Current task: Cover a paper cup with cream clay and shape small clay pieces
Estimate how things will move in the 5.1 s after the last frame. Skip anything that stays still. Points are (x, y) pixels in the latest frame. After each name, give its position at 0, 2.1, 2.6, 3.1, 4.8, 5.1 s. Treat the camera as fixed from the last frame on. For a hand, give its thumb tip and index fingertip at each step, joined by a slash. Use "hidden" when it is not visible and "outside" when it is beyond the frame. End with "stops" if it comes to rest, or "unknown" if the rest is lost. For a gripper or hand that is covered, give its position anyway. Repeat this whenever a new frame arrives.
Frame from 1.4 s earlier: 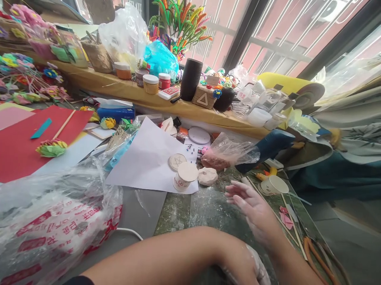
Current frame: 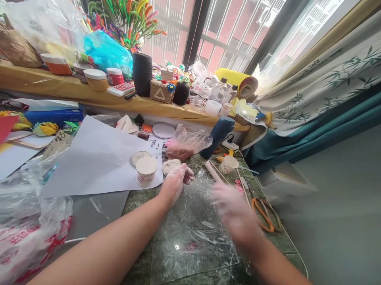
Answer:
small lump of cream clay: (218, 192) (255, 170) (200, 201) hidden (247, 166) (197, 201)
right hand: (223, 212)/(221, 196) (229, 190)/(232, 174) (198, 212)/(199, 193) unknown

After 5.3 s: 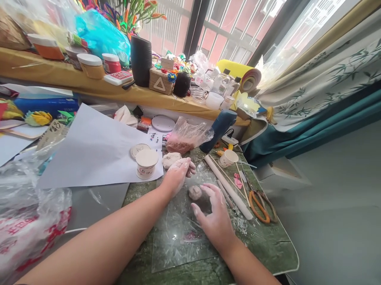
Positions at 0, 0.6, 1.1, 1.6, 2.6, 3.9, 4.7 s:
small lump of cream clay: (195, 192) (294, 181) (199, 194) (200, 190) (215, 195) (199, 190) (258, 173)
right hand: (197, 205)/(201, 189) (284, 188)/(281, 171) (198, 200)/(199, 188) (211, 202)/(210, 186) (214, 201)/(211, 188) (209, 205)/(209, 191) (219, 192)/(219, 180)

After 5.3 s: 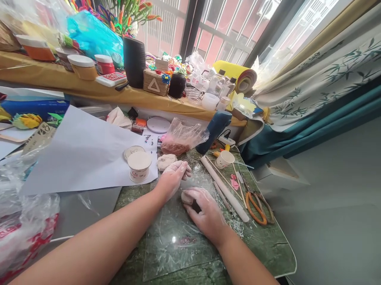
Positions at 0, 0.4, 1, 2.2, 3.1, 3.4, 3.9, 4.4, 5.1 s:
small lump of cream clay: (188, 197) (203, 187) (215, 179) (193, 191) (226, 176) (233, 186) (201, 188) (193, 192) (204, 176)
left hand: (188, 163)/(190, 173) (205, 195)/(202, 183) (198, 183)/(202, 171) (189, 170)/(190, 169) (190, 170)/(191, 170) (189, 166)/(190, 170) stops
right hand: (188, 203)/(186, 190) (201, 194)/(205, 180) (218, 182)/(219, 173) (205, 202)/(204, 186) (235, 175)/(229, 170) (240, 197)/(239, 181) (199, 194)/(202, 183) unknown

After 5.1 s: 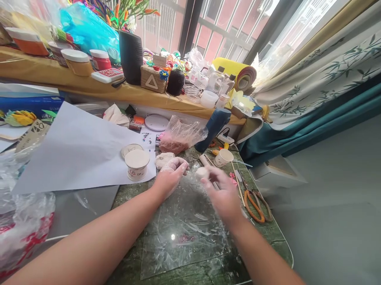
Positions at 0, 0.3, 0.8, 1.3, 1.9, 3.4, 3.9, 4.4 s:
small lump of cream clay: (202, 173) (193, 191) (199, 186) (206, 188) (181, 183) (255, 177) (184, 186) (218, 179)
right hand: (207, 180)/(209, 166) (204, 203)/(205, 185) (197, 193)/(200, 181) (208, 197)/(208, 179) (178, 189)/(178, 177) (219, 196)/(215, 177) (183, 194)/(185, 180) (203, 200)/(201, 186)

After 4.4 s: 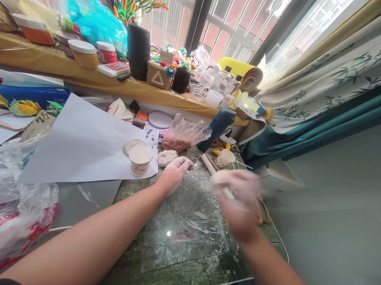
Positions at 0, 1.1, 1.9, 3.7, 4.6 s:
small lump of cream clay: (221, 179) (183, 191) (199, 187) (199, 187) (227, 178)
right hand: (205, 200)/(204, 186) (200, 199)/(203, 180) (209, 201)/(212, 183) (211, 205)/(210, 186) (212, 197)/(216, 184)

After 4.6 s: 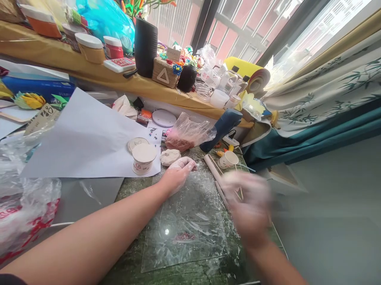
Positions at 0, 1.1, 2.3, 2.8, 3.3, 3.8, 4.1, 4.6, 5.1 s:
small lump of cream clay: (232, 180) (185, 193) (195, 166) (194, 168) (186, 162) (184, 160) (186, 160) (189, 163) (191, 163)
left hand: (196, 162)/(196, 169) (196, 161)/(197, 168) (206, 167)/(197, 167) (207, 168)/(195, 171) (197, 158)/(191, 166) (196, 158)/(191, 160) (195, 159)/(190, 159) (199, 161)/(193, 162) (200, 162)/(195, 164)
right hand: (216, 198)/(220, 186) (182, 204)/(184, 185) (231, 193)/(229, 193) (236, 183)/(233, 173) (218, 161)/(224, 163) (176, 236)/(174, 203) (174, 228)/(177, 195) (181, 237)/(182, 201) (188, 238)/(197, 205)

